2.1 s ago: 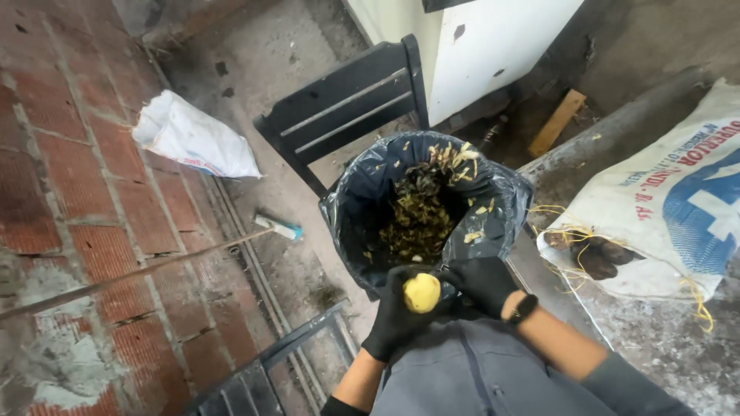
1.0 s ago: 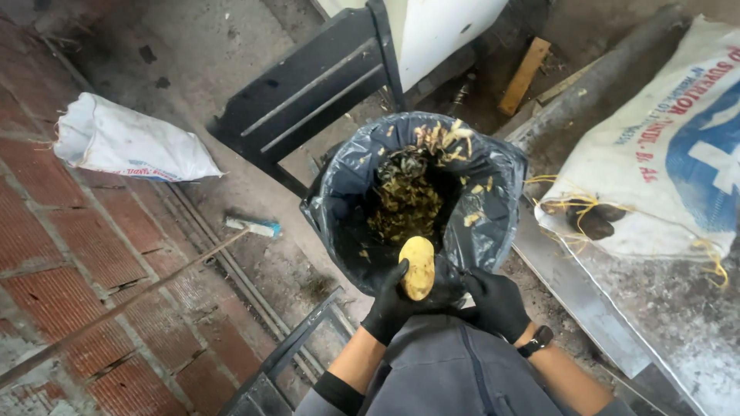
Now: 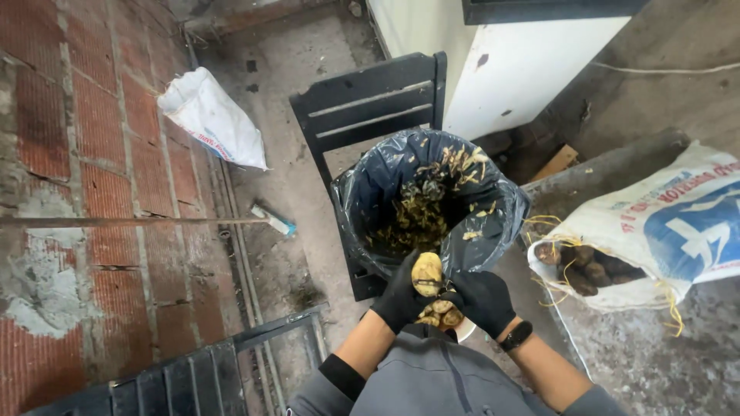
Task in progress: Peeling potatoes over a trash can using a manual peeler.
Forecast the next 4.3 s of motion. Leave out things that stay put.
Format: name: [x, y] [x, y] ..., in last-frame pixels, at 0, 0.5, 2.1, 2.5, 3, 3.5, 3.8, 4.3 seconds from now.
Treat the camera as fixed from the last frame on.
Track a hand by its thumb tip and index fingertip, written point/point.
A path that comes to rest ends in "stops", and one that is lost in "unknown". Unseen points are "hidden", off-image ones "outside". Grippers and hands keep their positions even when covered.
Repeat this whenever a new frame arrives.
oval peeled potato: [427, 274] [421, 260] [406, 259] [447, 281] hidden hidden hidden hidden
metal vegetable peeler: [437, 284] [441, 275] [425, 258] hidden hidden hidden [514, 334] [630, 331]
left hand: [416, 249]/[437, 257] [406, 243]/[426, 245] [393, 246]/[409, 243] [452, 282]/[445, 263] [367, 243]/[354, 226] [365, 248]/[357, 233] [417, 261]/[409, 241] [473, 346]/[471, 339]
right hand: [444, 294]/[447, 277] [453, 266]/[451, 262] [430, 269]/[434, 264] [446, 244]/[453, 246] unknown

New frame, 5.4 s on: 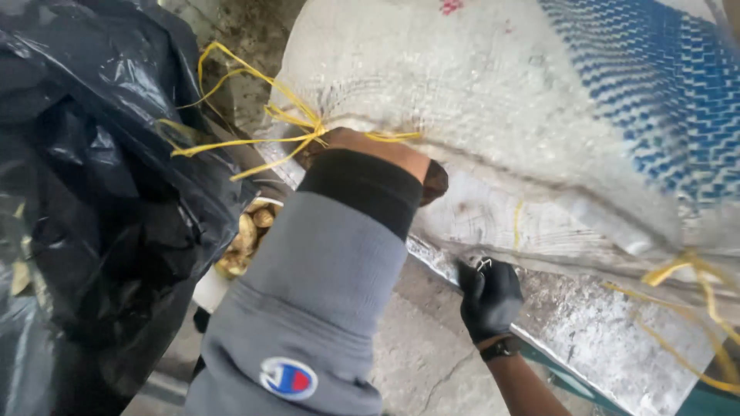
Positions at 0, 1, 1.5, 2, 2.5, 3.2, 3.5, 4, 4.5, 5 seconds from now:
metal vegetable peeler: [482, 265] outside outside outside outside outside outside outside outside outside
left hand: [458, 121]/[447, 112] outside outside outside outside outside outside outside outside outside
right hand: [474, 268]/[477, 271] outside outside outside outside outside outside outside outside outside

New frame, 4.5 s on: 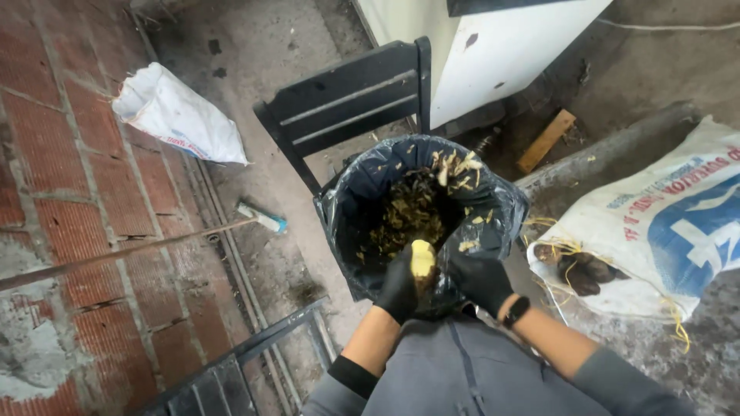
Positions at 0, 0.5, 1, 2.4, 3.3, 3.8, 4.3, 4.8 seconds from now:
long flat potato: [423, 265] [428, 269] [421, 267] [408, 264] [410, 266] [411, 272] stops
metal vegetable peeler: [445, 265] [450, 244] [440, 248] [434, 266] [438, 276] [438, 278] [436, 280] [438, 255]
left hand: [412, 244]/[427, 247] [414, 247]/[432, 247] [412, 252]/[425, 251] [394, 248]/[406, 240] [402, 253]/[407, 246] [403, 256]/[411, 255] stops
right hand: [452, 262]/[451, 254] [454, 250]/[456, 247] [449, 258]/[451, 251] [447, 279]/[454, 275] [449, 286]/[460, 285] [442, 294]/[456, 285] [440, 288]/[451, 288] [448, 272]/[442, 288]

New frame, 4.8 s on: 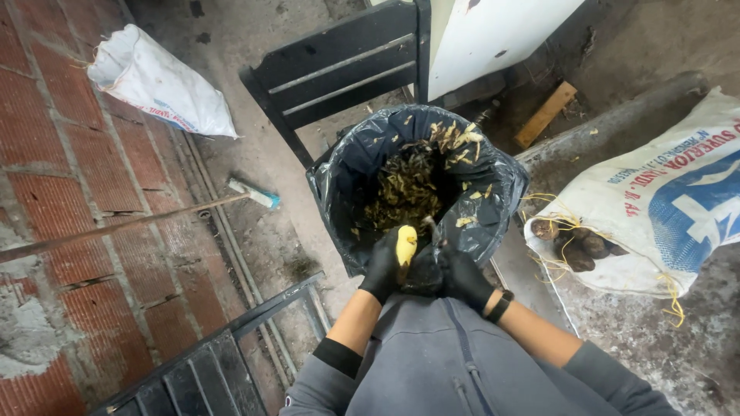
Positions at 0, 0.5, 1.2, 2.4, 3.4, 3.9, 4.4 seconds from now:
long flat potato: [406, 250] [403, 241] [403, 243] [419, 257] [433, 261] [420, 251] [408, 248]
metal vegetable peeler: [435, 231] [430, 247] [427, 259] [433, 239] [458, 227] [436, 220] [423, 257]
left hand: [396, 230]/[408, 230] [392, 226]/[402, 222] [394, 231]/[394, 223] [413, 231]/[429, 234] [418, 236]/[436, 241] [402, 230]/[423, 228] [394, 231]/[412, 227]
right hand: [445, 248]/[439, 265] [446, 266]/[443, 256] [432, 268]/[443, 277] [437, 250]/[439, 248] [460, 242]/[456, 239] [448, 238]/[450, 233] [436, 257]/[440, 250]

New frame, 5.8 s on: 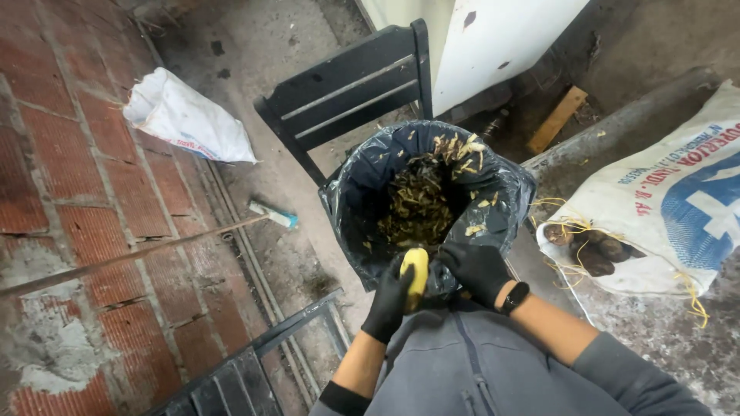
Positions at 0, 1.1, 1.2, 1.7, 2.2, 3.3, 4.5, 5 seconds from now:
long flat potato: [415, 274] [410, 266] [412, 266] [420, 265] [421, 265] [426, 268] [397, 249] [435, 260]
metal vegetable peeler: [432, 251] [434, 245] [436, 252] [444, 248] [454, 246] [448, 269] [451, 249] [456, 248]
left hand: [415, 266]/[419, 255] [418, 264]/[381, 240] [419, 263]/[382, 238] [420, 263]/[389, 233] [439, 267]/[393, 232] [438, 275]/[423, 252] [400, 242]/[395, 230] [409, 251]/[423, 250]
right hand: [448, 259]/[443, 255] [448, 263]/[440, 250] [450, 260]/[444, 254] [451, 253]/[457, 252] [461, 256]/[460, 246] [447, 278]/[455, 267] [461, 266]/[460, 259] [453, 252]/[450, 256]

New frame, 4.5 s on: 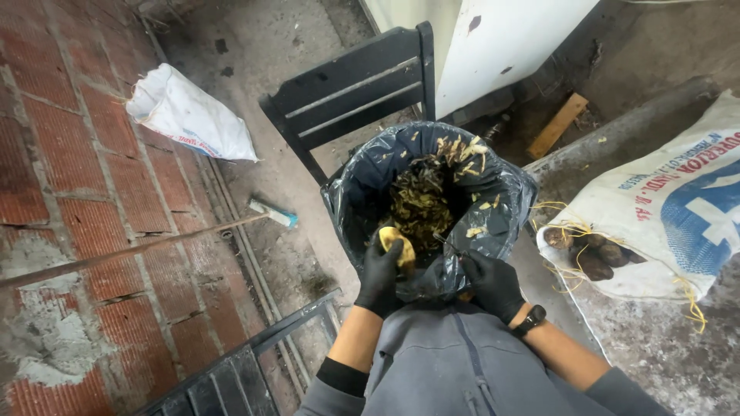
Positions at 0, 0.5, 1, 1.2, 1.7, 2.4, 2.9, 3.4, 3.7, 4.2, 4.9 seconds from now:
long flat potato: [398, 247] [436, 259] [439, 260] [431, 252] [432, 252] [423, 266] [425, 267] [424, 268] [425, 270] [430, 272] [431, 264]
metal vegetable peeler: [452, 248] [456, 247] [449, 212] [464, 239] [461, 247] [442, 268] [454, 253] [447, 273] [461, 258] [461, 250] [446, 265]
left hand: [401, 241]/[396, 229] [410, 250]/[424, 249] [450, 279]/[431, 241] [443, 269]/[427, 237] [446, 268]/[436, 250] [426, 271]/[429, 254] [417, 262]/[432, 254] [410, 264]/[431, 259] [415, 266]/[432, 259] [416, 258]/[439, 257] [446, 277]/[433, 250]
right hand: [462, 265]/[460, 258] [454, 252]/[450, 256] [462, 223]/[458, 248] [465, 246]/[467, 243] [467, 252]/[470, 252] [448, 262]/[454, 259] [462, 257]/[461, 245] [461, 263]/[460, 251] [464, 268]/[467, 259] [465, 258]/[465, 251] [456, 281]/[461, 263]

